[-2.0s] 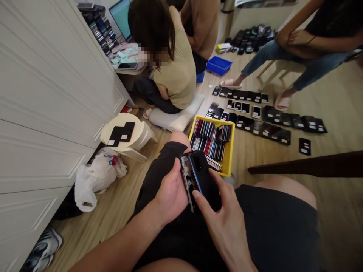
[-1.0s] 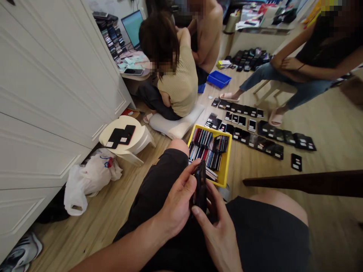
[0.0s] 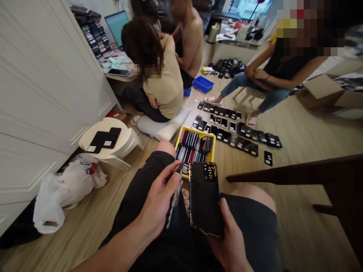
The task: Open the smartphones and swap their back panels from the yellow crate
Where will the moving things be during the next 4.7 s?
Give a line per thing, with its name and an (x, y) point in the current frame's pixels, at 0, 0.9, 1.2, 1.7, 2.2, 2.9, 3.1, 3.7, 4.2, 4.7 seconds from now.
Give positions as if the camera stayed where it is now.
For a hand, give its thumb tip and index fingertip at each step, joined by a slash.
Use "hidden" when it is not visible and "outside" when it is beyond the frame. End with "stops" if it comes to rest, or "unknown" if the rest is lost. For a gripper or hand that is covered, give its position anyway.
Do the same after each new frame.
black smartphone with white label: (175, 196) (182, 201) (184, 201) (187, 195) (188, 194) (195, 196) (196, 194) (198, 197) (201, 198) (205, 199)
dark phone back panel: (205, 198) (203, 201) (203, 202) (193, 190) (196, 190) (208, 189) (208, 189) hidden hidden hidden
left hand: (180, 172)/(182, 162) (190, 179)/(186, 163) (192, 182)/(185, 164) (196, 190)/(186, 164) (203, 195)/(192, 165) (212, 210)/(192, 164) (212, 211)/(193, 165) (219, 215)/(202, 170) (223, 219)/(200, 165) (228, 223)/(202, 163)
right hand: (221, 196)/(192, 191) (219, 200)/(194, 194) (217, 202)/(194, 192) (192, 215)/(195, 187) (192, 217)/(195, 190) (198, 223)/(197, 190) (200, 225)/(196, 189) (192, 226)/(197, 194) (195, 227)/(198, 195) (200, 230)/(203, 198)

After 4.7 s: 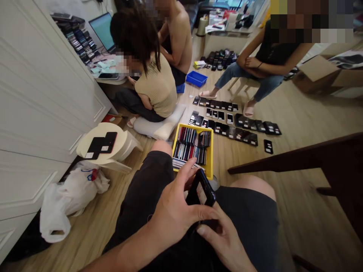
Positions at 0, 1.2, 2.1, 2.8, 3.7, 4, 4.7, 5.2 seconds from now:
black smartphone with white label: (200, 194) (198, 218) (196, 231) (191, 244) (190, 246) (192, 246) (199, 237) (196, 247)
left hand: (220, 215)/(194, 159) (199, 198)/(199, 182) (197, 199)/(193, 211) (197, 206)/(193, 215) (193, 202)/(191, 215) (191, 198)/(189, 219) (198, 199)/(194, 215) (200, 214)/(196, 215)
right hand: (198, 225)/(200, 193) (212, 198)/(213, 217) (206, 206)/(198, 209) (201, 214)/(198, 219) (204, 208)/(198, 222) (207, 212)/(198, 223) (211, 206)/(207, 223) (212, 226)/(199, 219)

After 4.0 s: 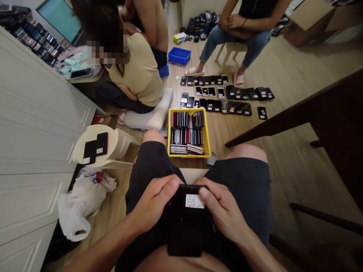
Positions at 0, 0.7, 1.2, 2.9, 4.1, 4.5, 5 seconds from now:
black smartphone with white label: (187, 219) (191, 210) (190, 219) (157, 268) (162, 223) (160, 222) (161, 228)
left hand: (180, 178)/(182, 197) (186, 178)/(186, 192) (189, 190)/(188, 192) outside/(131, 207) (176, 262)/(151, 196) (168, 250)/(148, 189) (161, 234)/(146, 182)
right hand: (198, 187)/(192, 199) (198, 181)/(199, 197) (202, 198)/(191, 195) outside/(177, 258) (174, 271)/(171, 210) (170, 267)/(167, 211) outside/(167, 222)

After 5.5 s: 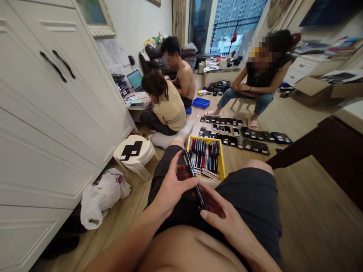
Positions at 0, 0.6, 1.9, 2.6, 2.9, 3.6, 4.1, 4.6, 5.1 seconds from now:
black smartphone with white label: (194, 180) (200, 189) (216, 214) (220, 209) (218, 205) (212, 225) (209, 224) (213, 207) (207, 209)
left hand: (199, 177)/(182, 153) (194, 169)/(188, 152) (214, 200)/(216, 204) (224, 198)/(225, 193) (221, 178)/(220, 178) (216, 182)/(212, 194) (212, 180)/(202, 192) (207, 179)/(195, 191) (205, 184)/(198, 197)
right hand: (201, 208)/(196, 181) (215, 221)/(200, 187) (228, 205)/(217, 204) (240, 194)/(220, 195) (235, 176)/(221, 174) (223, 189)/(215, 182) (217, 185)/(210, 181) (208, 183)/(206, 189) (206, 185)/(216, 201)

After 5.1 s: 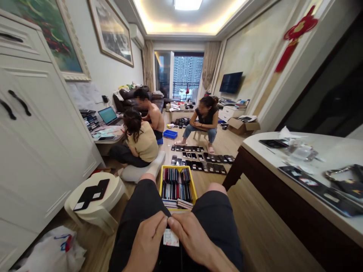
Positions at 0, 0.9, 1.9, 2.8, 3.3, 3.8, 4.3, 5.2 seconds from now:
black smartphone with white label: (170, 246) (174, 225) (175, 206) (169, 206) (165, 204) (168, 208) (167, 210) (172, 233)
left hand: (168, 217)/(163, 234) (169, 209)/(167, 231) (167, 208)/(162, 228) (159, 200)/(156, 207) (157, 193)/(154, 198) (157, 197)/(156, 200) (159, 198)/(157, 199) (171, 220)/(175, 215)
right hand: (168, 217)/(179, 234) (176, 192)/(175, 203) (192, 191)/(191, 203) (180, 204)/(183, 220) (176, 208)/(179, 230) (187, 203)/(176, 226) (177, 209)/(177, 235) (171, 213)/(176, 226)

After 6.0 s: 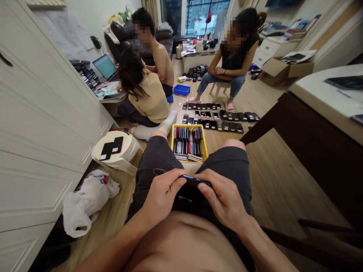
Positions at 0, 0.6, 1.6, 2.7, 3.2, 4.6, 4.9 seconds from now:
black smartphone with white label: (190, 190) (177, 191) (163, 195) (160, 189) (163, 184) (178, 191) (185, 194)
left hand: (185, 178)/(193, 178) (166, 180)/(173, 180) (164, 187)/(162, 194) (151, 183)/(155, 183) (155, 175)/(163, 175) (183, 176)/(187, 168) (195, 174)/(192, 179)
right hand: (199, 184)/(190, 181) (186, 183)/(176, 180) (166, 191)/(173, 201) (166, 186)/(166, 187) (172, 186)/(166, 187) (192, 174)/(202, 187) (197, 179)/(205, 192)

